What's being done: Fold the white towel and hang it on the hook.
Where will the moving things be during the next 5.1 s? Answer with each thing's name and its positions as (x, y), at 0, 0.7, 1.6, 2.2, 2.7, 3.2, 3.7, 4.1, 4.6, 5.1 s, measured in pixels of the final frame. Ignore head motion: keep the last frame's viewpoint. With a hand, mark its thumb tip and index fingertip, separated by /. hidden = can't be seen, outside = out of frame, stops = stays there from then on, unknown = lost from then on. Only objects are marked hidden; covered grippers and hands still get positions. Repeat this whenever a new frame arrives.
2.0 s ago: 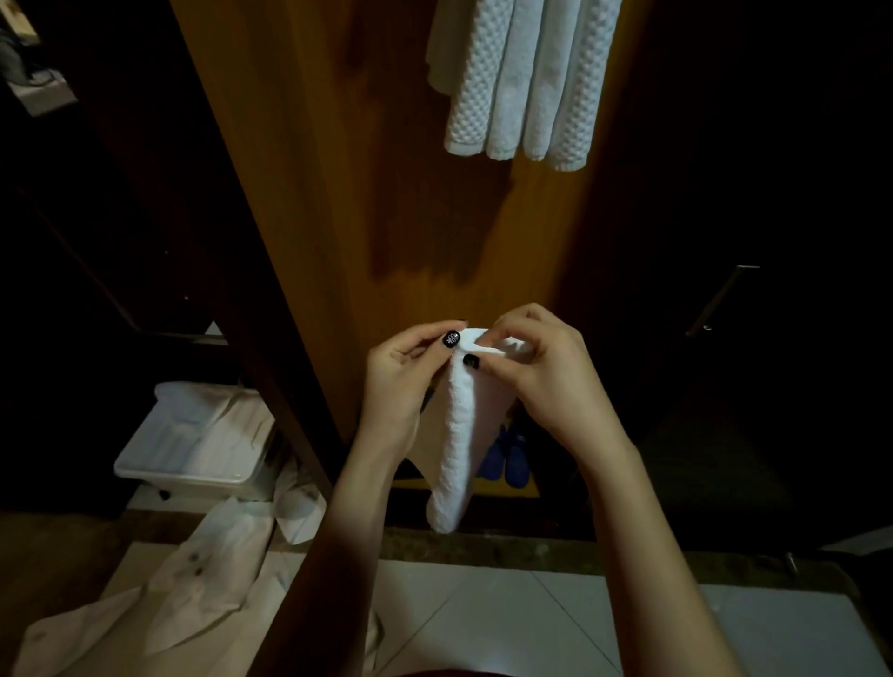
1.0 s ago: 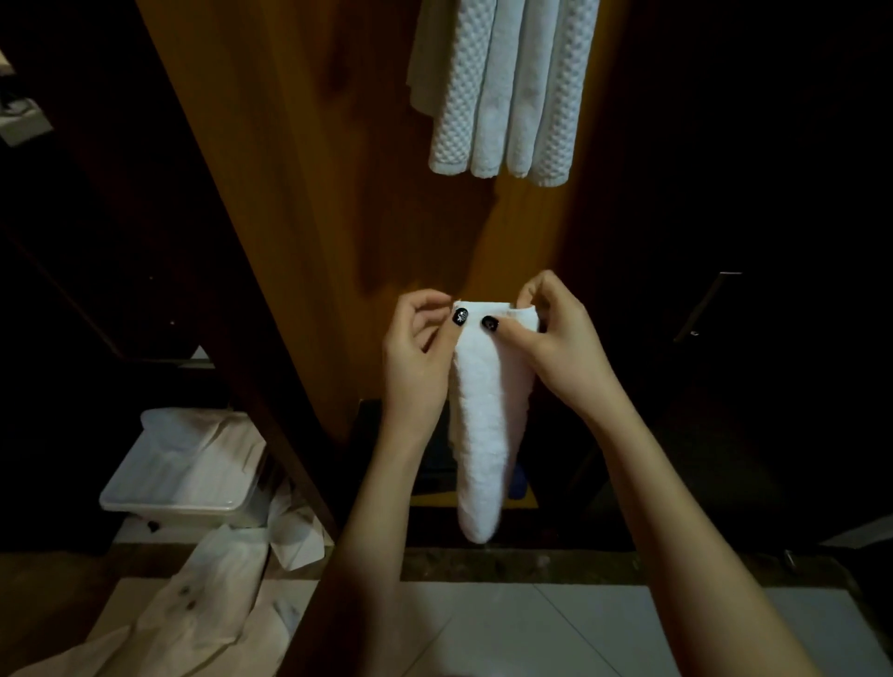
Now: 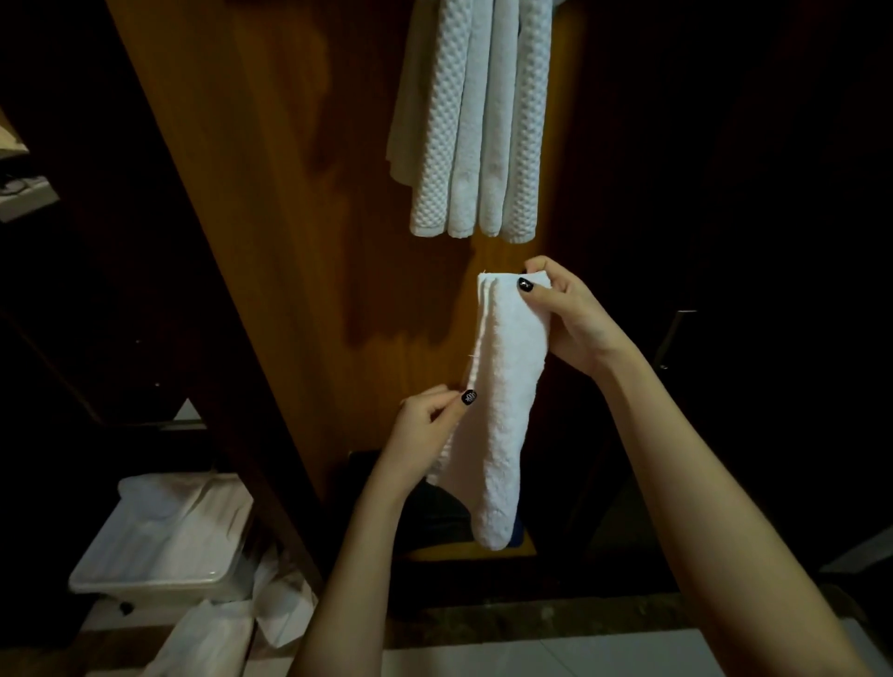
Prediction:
small white towel: (500, 398) (512, 384) (527, 369) (503, 400) (480, 255) outside outside outside outside outside
left hand: (469, 395)/(462, 431) (490, 390)/(489, 372) (485, 442)/(472, 441) (434, 431)/(448, 426) (379, 245)/(396, 244) outside outside outside outside outside
right hand: (515, 287)/(527, 281) (555, 259)/(565, 260) (575, 259)/(587, 261) (596, 340)/(606, 341) (600, 246)/(599, 232) outside outside outside outside outside

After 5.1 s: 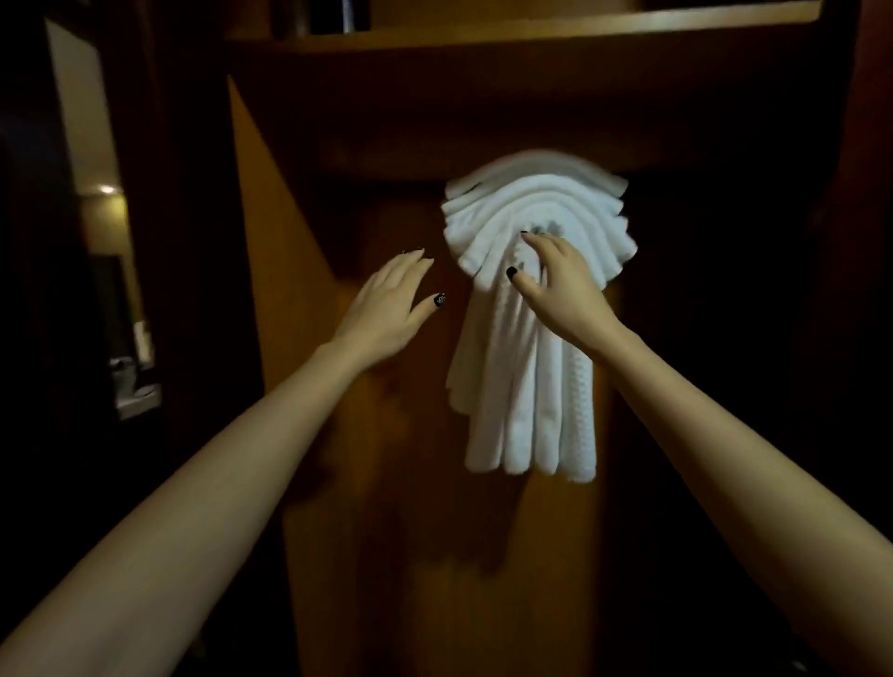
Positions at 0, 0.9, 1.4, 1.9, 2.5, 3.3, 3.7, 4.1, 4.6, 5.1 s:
left hand: (438, 293)/(427, 253) outside outside outside outside outside outside outside outside outside
right hand: (514, 271)/(525, 236) outside outside outside outside outside outside outside outside outside

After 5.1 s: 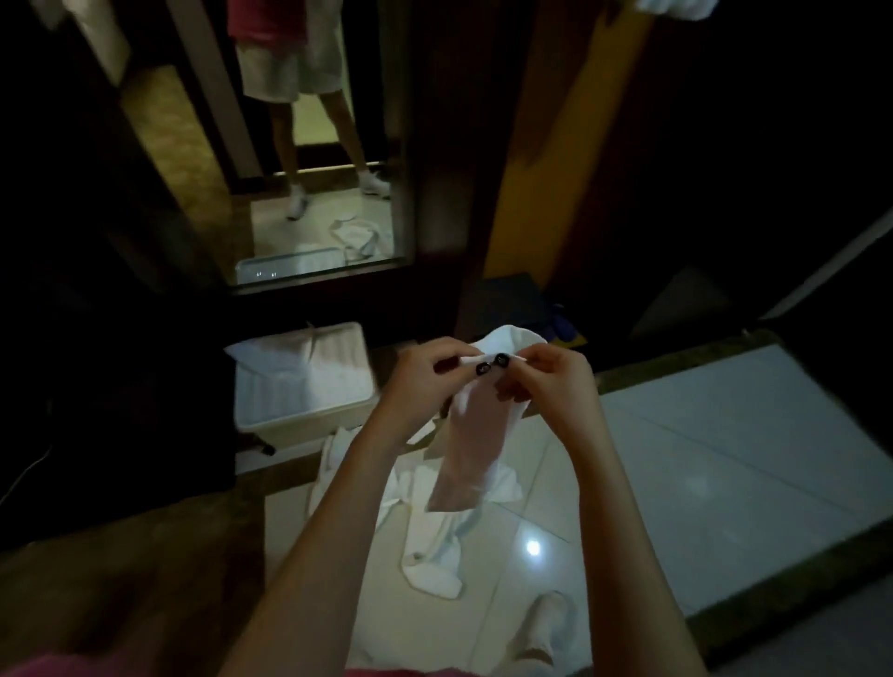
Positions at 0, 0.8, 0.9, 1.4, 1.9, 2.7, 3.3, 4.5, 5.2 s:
small white towel with red flower: (477, 419) (714, 321) (719, 314) (749, 224) (745, 183) (774, 161) (778, 159) (797, 128) (809, 105)
left hand: (484, 364)/(486, 358) (692, 258)/(706, 255) (699, 248)/(716, 241) (719, 178)/(728, 172) (734, 129)/(748, 114) (749, 117)/(759, 105) (786, 115)/(789, 106) (796, 73)/(798, 53) (796, 56)/(790, 67)
right hand: (506, 361)/(504, 376) (770, 279)/(794, 288) (773, 265)/(801, 274) (792, 185)/(809, 190) (788, 130)/(802, 131) (824, 123)/(814, 126) (813, 145)/(811, 124) (811, 67)/(821, 72) (840, 8)/(852, 11)

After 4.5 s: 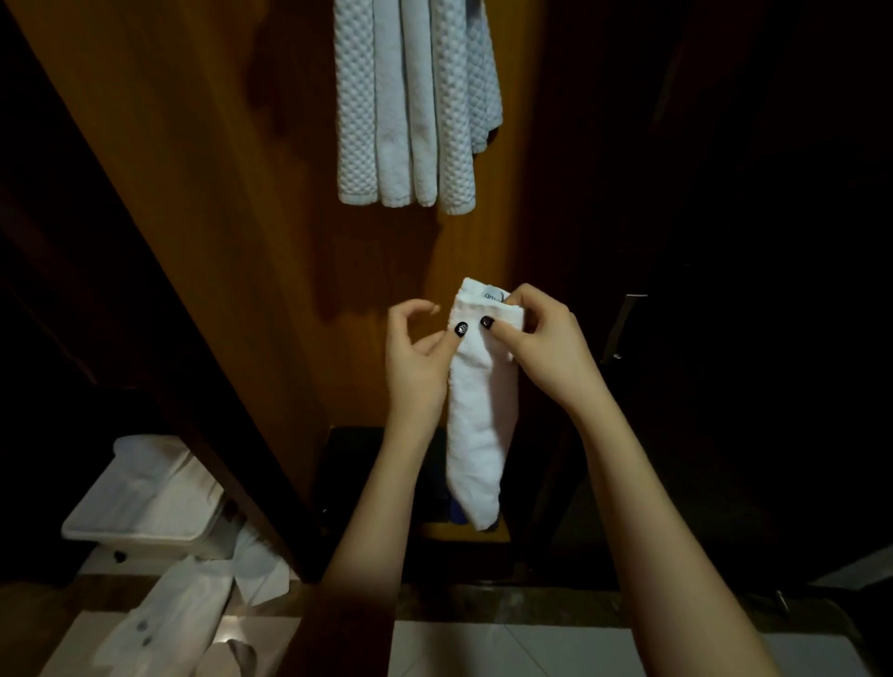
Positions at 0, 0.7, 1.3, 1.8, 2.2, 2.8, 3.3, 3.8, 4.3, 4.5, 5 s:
small white towel with red flower: (483, 405) (487, 376) (510, 324) (499, 313) (491, 325) (515, 291) (530, 275) (550, 259) (584, 269) (583, 279) (550, 277)
left hand: (462, 325)/(439, 302) (451, 303)/(459, 314) (481, 278)/(483, 277) (485, 291)/(477, 302) (475, 295)/(488, 282) (520, 296)/(494, 310) (519, 312)/(514, 302) (505, 323)/(484, 313) (510, 336)/(484, 369) (504, 334)/(471, 372) (474, 312)/(440, 333)
right hand: (488, 320)/(505, 330) (481, 250)/(504, 256) (548, 189)/(565, 190) (567, 190)/(584, 197) (560, 185)/(576, 193) (538, 156)/(558, 169) (581, 117)/(595, 136) (621, 121)/(624, 138) (661, 95)/(661, 116) (675, 108)/(689, 132) (654, 141)/(667, 158)

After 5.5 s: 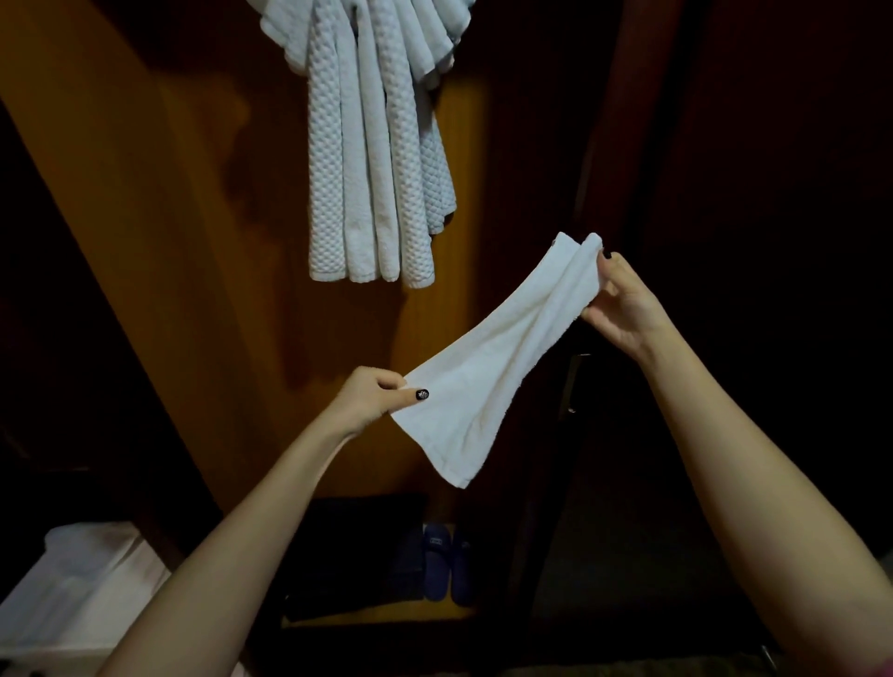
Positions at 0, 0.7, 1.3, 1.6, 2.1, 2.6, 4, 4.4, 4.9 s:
small white towel with red flower: (502, 356) (508, 333) (512, 313) (504, 305) (450, 171) outside outside outside outside
left hand: (428, 390)/(401, 410) (479, 417)/(448, 394) (435, 379)/(417, 394) (409, 328)/(409, 332) (345, 169)/(336, 167) outside outside outside outside
right hand: (588, 254)/(614, 280) (575, 240)/(584, 256) (602, 225)/(606, 239) (610, 245)/(616, 259) (586, 162)/(570, 138) outside outside outside outside

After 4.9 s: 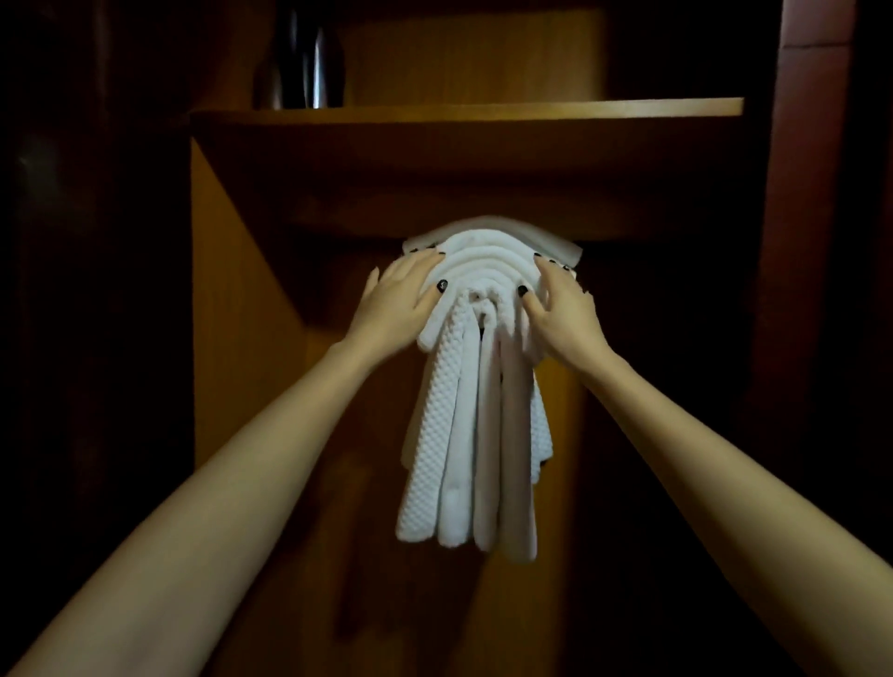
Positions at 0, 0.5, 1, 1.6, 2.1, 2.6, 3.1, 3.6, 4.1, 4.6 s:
small white towel with red flower: (484, 239) (463, 286) hidden hidden hidden hidden hidden hidden hidden hidden
left hand: (437, 281)/(438, 251) outside/(184, 644) outside outside outside outside outside outside outside outside
right hand: (525, 288)/(538, 257) (272, 676)/(286, 603) outside outside outside outside outside outside outside outside

